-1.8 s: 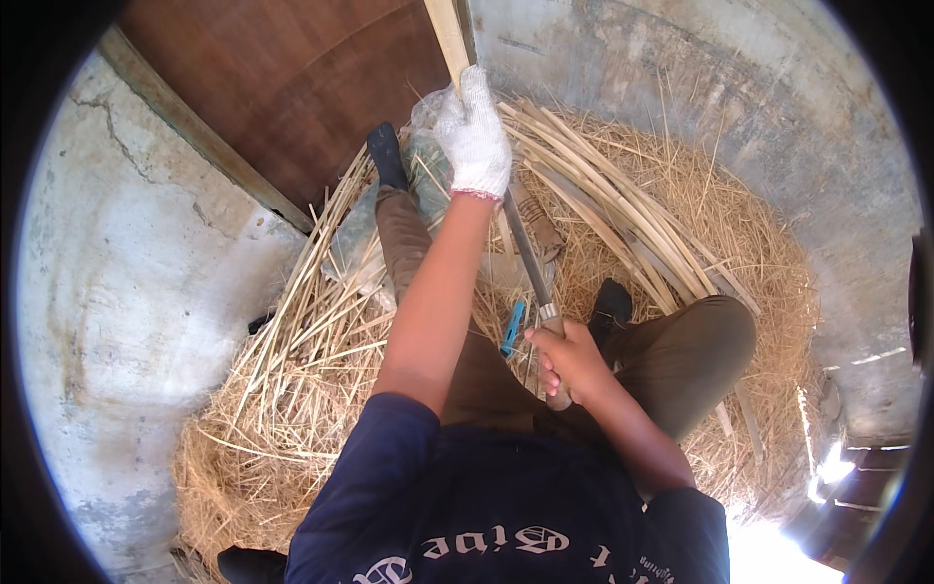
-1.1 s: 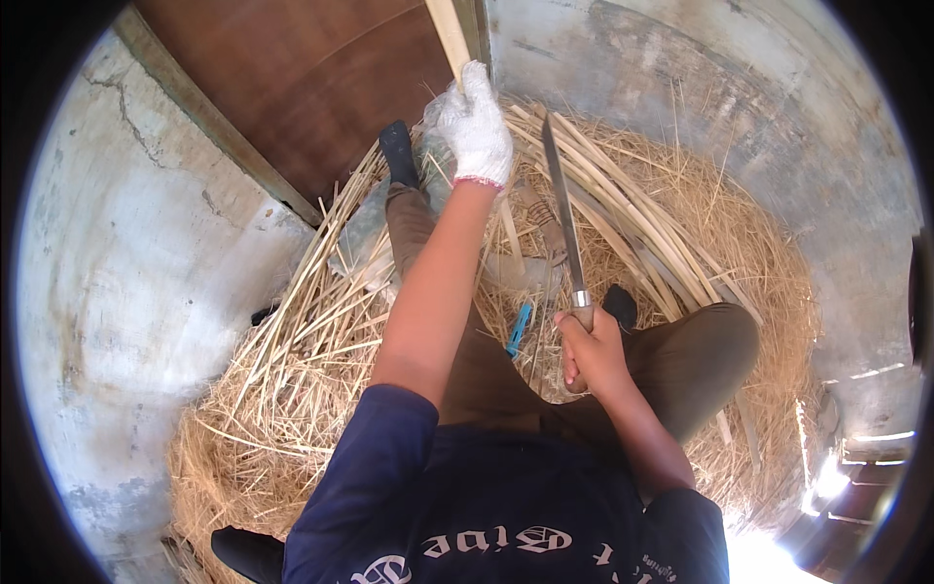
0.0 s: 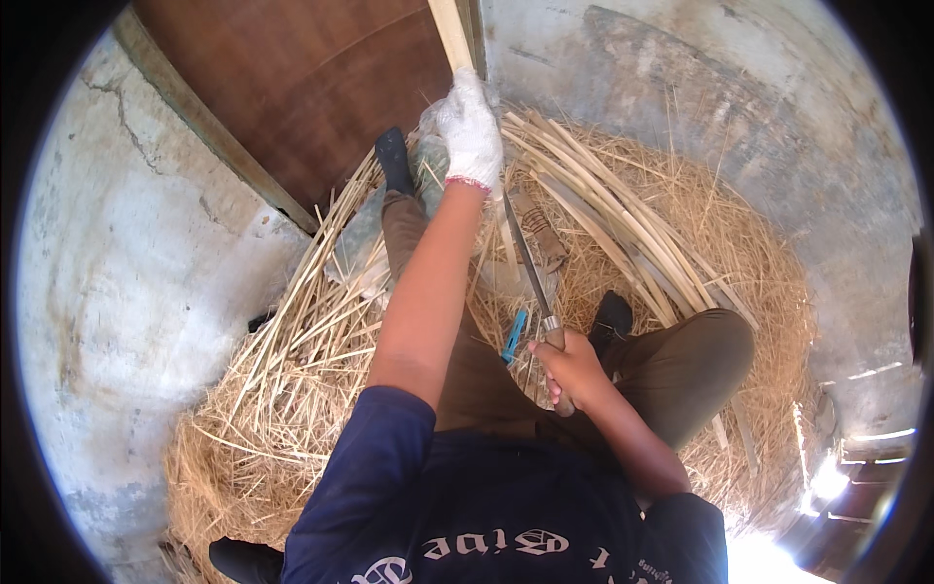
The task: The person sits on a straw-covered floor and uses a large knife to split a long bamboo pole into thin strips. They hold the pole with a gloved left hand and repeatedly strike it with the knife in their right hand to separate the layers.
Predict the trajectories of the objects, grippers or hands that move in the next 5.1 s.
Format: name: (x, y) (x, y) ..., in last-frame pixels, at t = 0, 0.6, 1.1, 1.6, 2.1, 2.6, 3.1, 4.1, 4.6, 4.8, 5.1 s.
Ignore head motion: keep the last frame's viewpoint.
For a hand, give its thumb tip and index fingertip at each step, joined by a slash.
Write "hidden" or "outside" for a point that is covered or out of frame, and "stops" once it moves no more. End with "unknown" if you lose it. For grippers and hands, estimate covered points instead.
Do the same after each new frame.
long flat bamboo strip: (460, 61) (487, 89) (455, 88) (456, 87) (452, 84) (447, 84) (441, 89) (395, 97) (418, 87) (414, 87) (406, 78)
large knife with wooden handle: (539, 292) (564, 279) (562, 279) (543, 291) (533, 293) (533, 294) (540, 288) (515, 305) (517, 293) stops
left hand: (457, 69)/(486, 95) (457, 61)/(499, 106) (424, 71)/(471, 103) (423, 71)/(469, 103) (420, 73)/(467, 105) (418, 73)/(465, 102) (412, 79)/(460, 107) (385, 105)/(428, 119) (405, 95)/(449, 117) (404, 97)/(449, 117) (398, 91)/(440, 116)
right hand: (532, 343)/(548, 357) (543, 334)/(557, 350) (538, 340)/(553, 357) (533, 346)/(549, 360) (532, 345)/(545, 357) (527, 342)/(540, 354) (538, 339)/(547, 348) (517, 349)/(529, 342) (519, 348)/(524, 349) stops

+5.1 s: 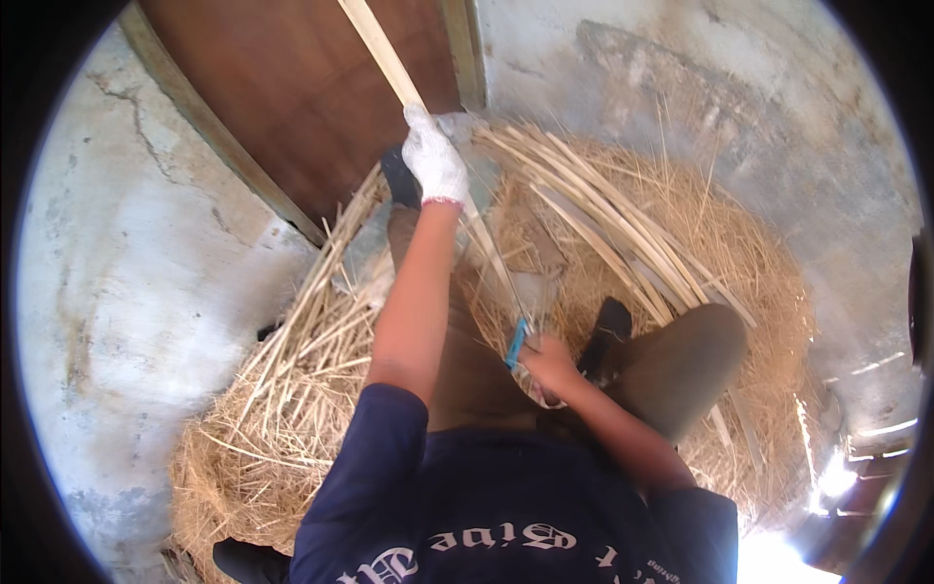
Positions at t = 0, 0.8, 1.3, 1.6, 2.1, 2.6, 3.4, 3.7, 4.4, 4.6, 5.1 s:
long flat bamboo strip: (412, 99) (316, 36) (335, 72) (313, 92) (419, 131) (454, 135) (438, 120) (433, 102) (428, 101) (419, 104) (400, 107)
large knife with wooden handle: (520, 304) (521, 292) (535, 293) (567, 270) (550, 281) (533, 298) (529, 298) (525, 305) (543, 288) (529, 305) (523, 291)
left hand: (404, 111)/(443, 134) (270, 31)/(351, 45) (161, 16)/(256, 3) (145, 44)/(246, 21) (416, 142)/(451, 165) (424, 111)/(458, 162) (414, 105)/(446, 151) (419, 103)/(449, 147) (417, 103)/(449, 146) (408, 107)/(440, 145) (393, 112)/(428, 147)
right hand: (522, 352)/(531, 354) (525, 336)/(537, 327) (538, 334)/(547, 334) (558, 322)/(563, 330) (543, 334)/(552, 342) (529, 347)/(541, 355) (526, 347)/(537, 354) (524, 355)/(534, 362) (523, 344)/(534, 352) stops

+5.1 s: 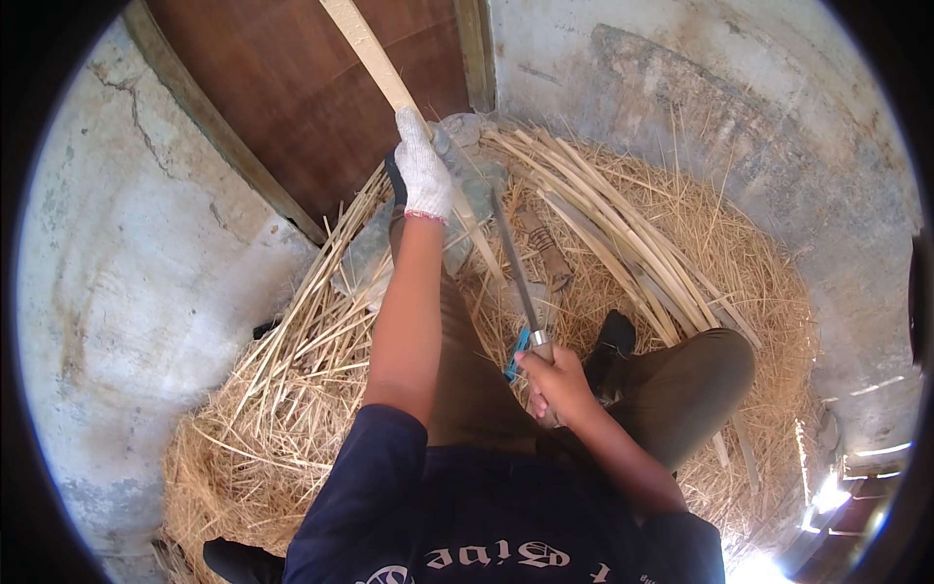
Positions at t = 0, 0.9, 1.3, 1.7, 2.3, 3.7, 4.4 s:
long flat bamboo strip: (404, 104) (397, 109) (390, 113) (402, 117) (403, 118) (429, 122) (443, 143)
left hand: (397, 108)/(433, 147) (392, 116)/(424, 140) (387, 120)/(421, 145) (400, 126)/(433, 146) (396, 127)/(429, 150) (411, 124)/(449, 159) (410, 69)/(446, 98)

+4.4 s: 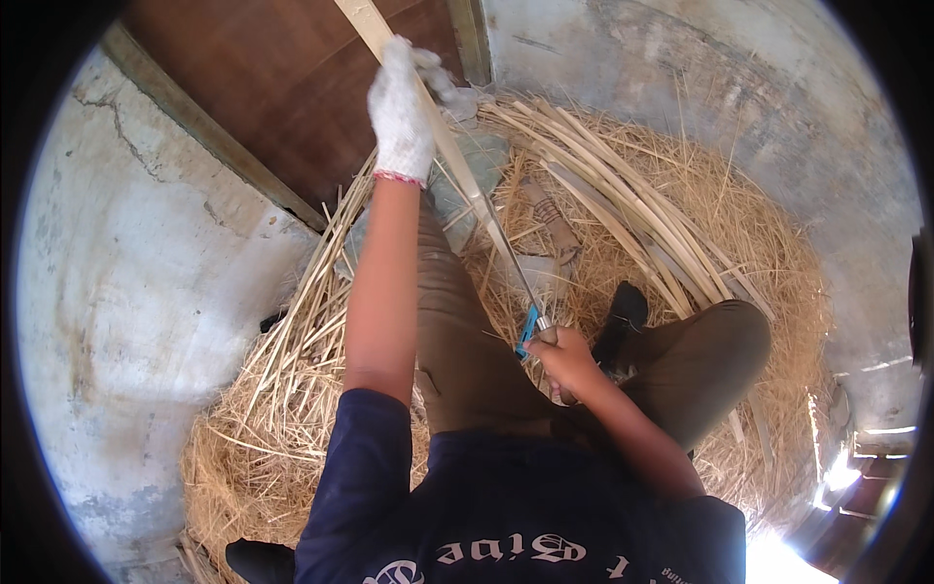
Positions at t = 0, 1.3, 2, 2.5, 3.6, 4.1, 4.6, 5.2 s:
long flat bamboo strip: (433, 120) (442, 158) (486, 172) (477, 181) (436, 157) (423, 160) (317, 145) (239, 266)
large knife with wooden handle: (531, 296) (529, 292) (539, 286) (551, 280) (524, 297) (527, 304) (538, 300) (512, 288)
left hand: (390, 45)/(433, 72) (375, 45)/(413, 75) (453, 19)/(479, 61) (440, 22)/(469, 60) (363, 43)/(400, 81) (343, 56)/(378, 88) (119, 87)/(177, 116) unknown
right hand: (528, 342)/(540, 354) (530, 339)/(537, 349) (536, 338)/(550, 348) (542, 333)/(546, 334) (526, 343)/(532, 349) (533, 345)/(538, 355) (536, 328)/(541, 336) (532, 332)/(541, 331)

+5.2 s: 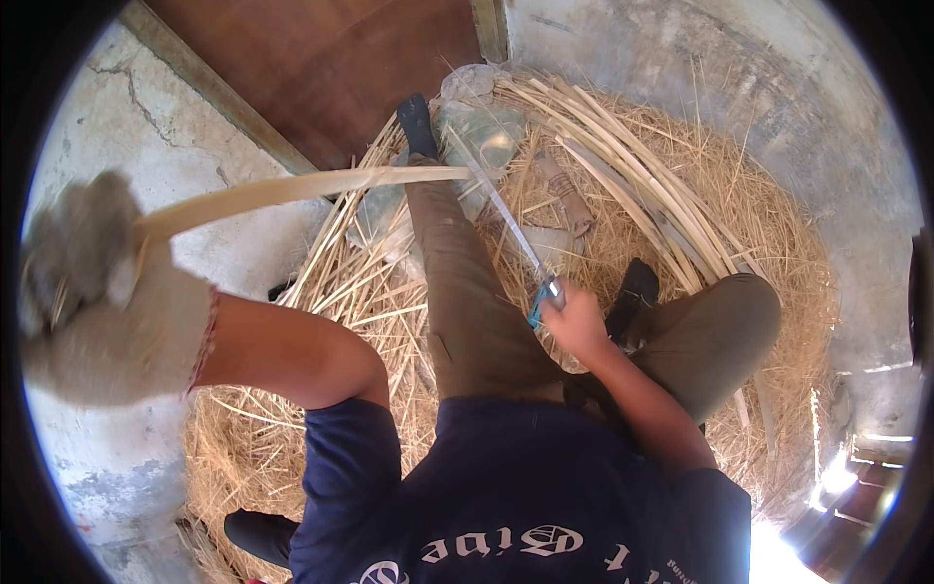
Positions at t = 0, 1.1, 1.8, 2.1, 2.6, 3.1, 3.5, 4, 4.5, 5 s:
long flat bamboo strip: (270, 191) (407, 87) (445, 73) (460, 52) (459, 47) (442, 42) (426, 40) (446, 36) (446, 35) (459, 32)
large knife with wooden handle: (530, 254) (566, 245) (572, 244) (555, 253) (560, 241) stops

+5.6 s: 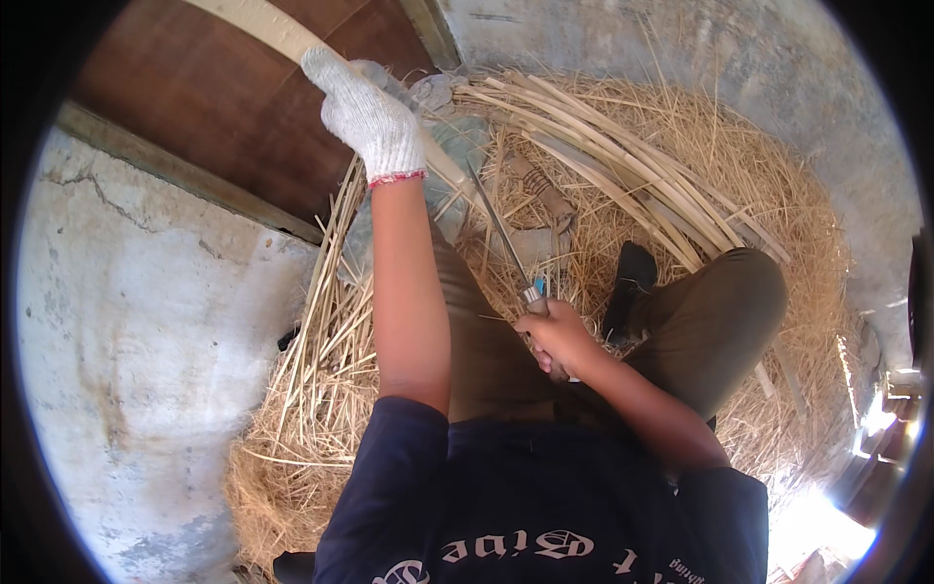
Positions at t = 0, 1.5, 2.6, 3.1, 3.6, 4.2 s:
long flat bamboo strip: (324, 53) (319, 56) (304, 77) (297, 79) (301, 89) (289, 180)
large knife with wooden handle: (521, 269) (527, 266) (527, 269) (522, 267) (528, 245) (525, 239)
left hand: (296, 65)/(370, 83) (319, 67)/(375, 82) (303, 89)/(362, 100) (287, 93)/(348, 99) (272, 99)/(339, 113) (88, 224)/(187, 185)
right hand: (523, 321)/(530, 325) (529, 316)/(537, 318) (531, 310)/(540, 318) (529, 308)/(538, 315) (531, 305)/(541, 313) (536, 297)/(548, 297)

